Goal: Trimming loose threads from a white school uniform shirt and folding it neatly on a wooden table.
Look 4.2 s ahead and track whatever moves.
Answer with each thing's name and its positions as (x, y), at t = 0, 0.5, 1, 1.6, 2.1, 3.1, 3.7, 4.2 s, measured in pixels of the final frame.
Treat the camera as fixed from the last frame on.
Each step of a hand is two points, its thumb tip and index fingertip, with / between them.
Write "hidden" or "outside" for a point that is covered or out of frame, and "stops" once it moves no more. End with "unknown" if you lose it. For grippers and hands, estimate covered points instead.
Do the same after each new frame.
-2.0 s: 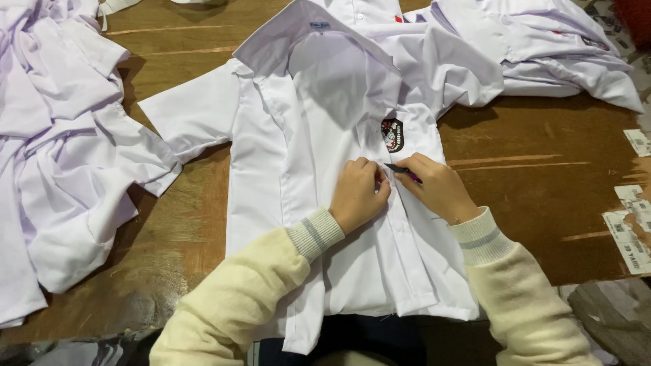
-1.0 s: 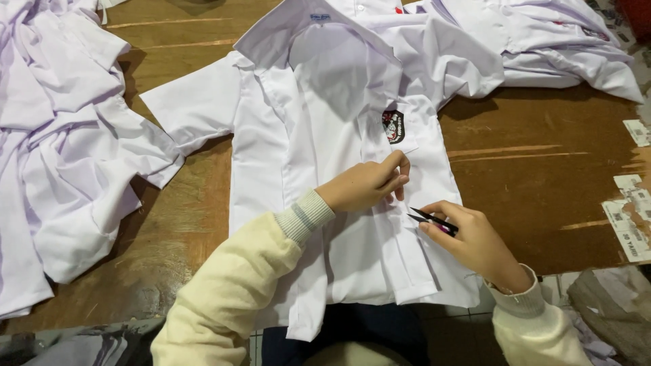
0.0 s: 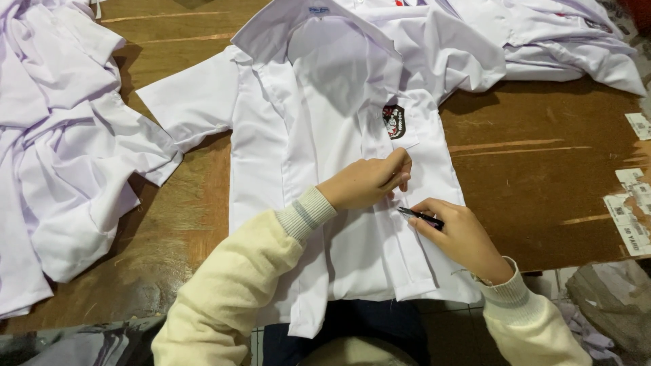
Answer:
black and magenta thread snips: (423, 218) (423, 217) (431, 204) (429, 203) (427, 204) (429, 202) (440, 210) (427, 219)
left hand: (412, 175)/(404, 178) (409, 175)/(404, 178) outside/(314, 356) (189, 316)/(197, 321) (308, 355)/(335, 342) (386, 173)/(383, 174) (401, 185)/(399, 188) (403, 187)/(401, 189)
right hand: (411, 219)/(410, 211) (412, 219)/(410, 213) (434, 213)/(425, 205) (430, 212)/(423, 203) (428, 213)/(423, 203) (430, 211)/(425, 195) (431, 214)/(429, 198) (416, 224)/(417, 211)

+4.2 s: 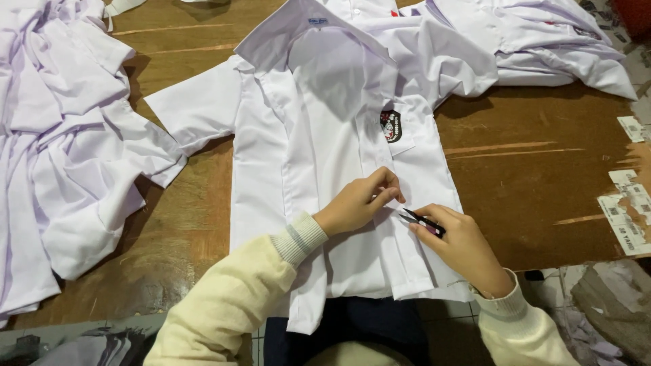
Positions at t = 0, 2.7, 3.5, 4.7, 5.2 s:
black and magenta thread snips: (423, 221) (418, 202) (428, 203) (425, 207) (422, 241)
left hand: (399, 189)/(397, 192) (313, 355)/(328, 337) (389, 220)/(387, 218) (389, 250)/(394, 250) (358, 116)/(365, 114)
right hand: (413, 226)/(413, 213) (405, 219)/(409, 205) (408, 214)/(415, 203) (412, 220)/(416, 207) (405, 256)/(419, 242)

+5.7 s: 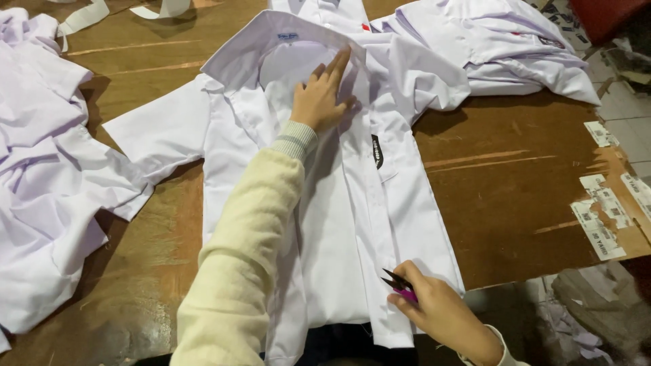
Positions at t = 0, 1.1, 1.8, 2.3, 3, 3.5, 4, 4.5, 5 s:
black and magenta thread snips: (402, 288) (422, 238) hidden hidden hidden (373, 268) (356, 178) (301, 104) (285, 100)
left hand: (348, 98)/(348, 50) (225, 132)/(216, 63) (229, 77)/(195, 59) (215, 49)/(214, 52) (221, 66)/(209, 60) (228, 100)/(203, 80) (254, 100)/(237, 72) (274, 120)/(256, 86) (271, 124)/(258, 84)
right hand: (389, 298)/(398, 282) (397, 240)/(412, 250) (307, 332)/(283, 328) (308, 333)/(298, 341) (312, 347)/(294, 333) (358, 279)/(343, 253) (337, 186)/(330, 178) (285, 114)/(289, 100) (261, 108)/(268, 102)

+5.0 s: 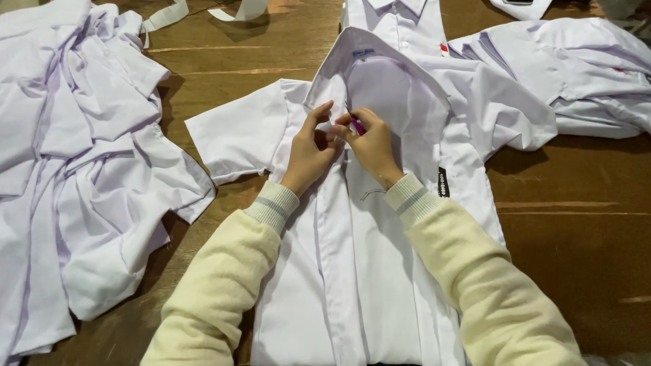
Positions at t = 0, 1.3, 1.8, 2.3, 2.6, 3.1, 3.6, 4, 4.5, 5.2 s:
black and magenta thread snips: (356, 122) (361, 118) (372, 110) (354, 127) (360, 122) (359, 120) (356, 124) (346, 125) stops
left hand: (337, 144)/(331, 103) (338, 134)/(334, 109) (338, 137)/(328, 105) (334, 137)/(321, 100) (338, 137)/(329, 102) (336, 130)/(333, 128) (324, 120)/(322, 121) (320, 118)/(318, 119) (318, 119)/(318, 122) (319, 120)/(318, 125)
right hand: (330, 127)/(338, 122) (338, 122)/(347, 117) (352, 110)/(354, 107) (334, 126)/(338, 123) (341, 121)/(344, 120) (337, 122)/(343, 120) (342, 131)/(342, 114) (340, 134)/(337, 119) (335, 135)/(334, 122) (340, 133)/(338, 124)

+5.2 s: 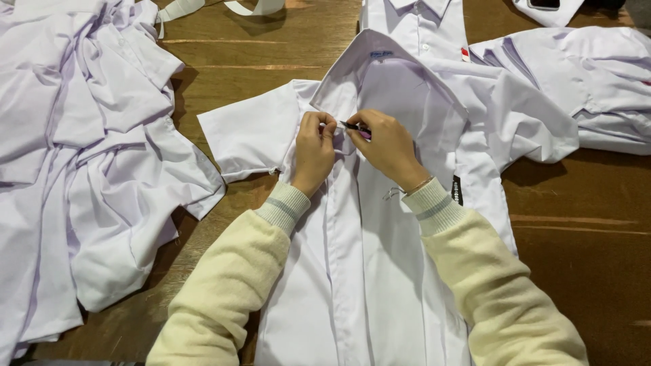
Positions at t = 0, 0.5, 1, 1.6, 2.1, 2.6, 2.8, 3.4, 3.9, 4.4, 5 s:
black and magenta thread snips: (358, 129) (371, 103) (378, 103) (379, 106) (377, 110) (374, 113) (381, 112) (491, 103) (496, 88) (535, 75) (555, 147)
left hand: (332, 118)/(330, 124) (308, 108)/(312, 112) (340, 118)/(343, 112) (333, 128)/(328, 125) (281, 225)/(281, 225) outside outside (350, 143)/(349, 119) (338, 88)/(329, 52) (299, 72)/(299, 75) (309, 70)/(317, 88)
right hand: (353, 133)/(351, 124) (366, 106)/(369, 96) (374, 107)/(377, 100) (371, 109)/(375, 100) (369, 111)/(372, 103) (372, 112)/(372, 105) (375, 111)/(373, 105) (445, 99)/(480, 78) (472, 82)/(495, 74) (510, 60)/(509, 86) (531, 151)/(530, 144)

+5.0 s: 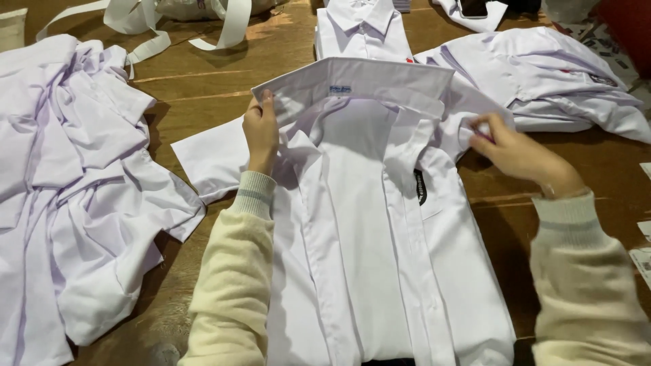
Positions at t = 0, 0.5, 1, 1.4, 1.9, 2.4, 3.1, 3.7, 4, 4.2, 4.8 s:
white short-sleeved uniform shirt: (358, 213) (358, 214) (359, 214) (363, 217) (363, 223) (360, 221) (362, 222) (364, 223) (365, 234) stops
black and magenta thread snips: (482, 133) (503, 169) (526, 211) (526, 211) (526, 211) (526, 211) (526, 211) (526, 211) (526, 211) (526, 211) (490, 197)
left hand: (266, 92)/(276, 108) (268, 96)/(263, 96) (294, 113)/(277, 89) (291, 112)/(277, 87) (279, 109)/(272, 104) (345, 110)/(342, 91) (345, 101)/(329, 103) (323, 101)/(305, 117) (316, 136)/(300, 145) (316, 143)/(304, 152) (314, 134)/(317, 129)
right hand: (470, 140)/(471, 134) (479, 182)/(487, 161) (406, 108)/(409, 83) (428, 100)/(431, 72) (428, 95)/(435, 88) (423, 89)/(434, 90) (424, 98)/(432, 101) (448, 90)/(442, 99) (430, 113)/(427, 120) (421, 126)/(431, 142) (483, 178)/(497, 159)

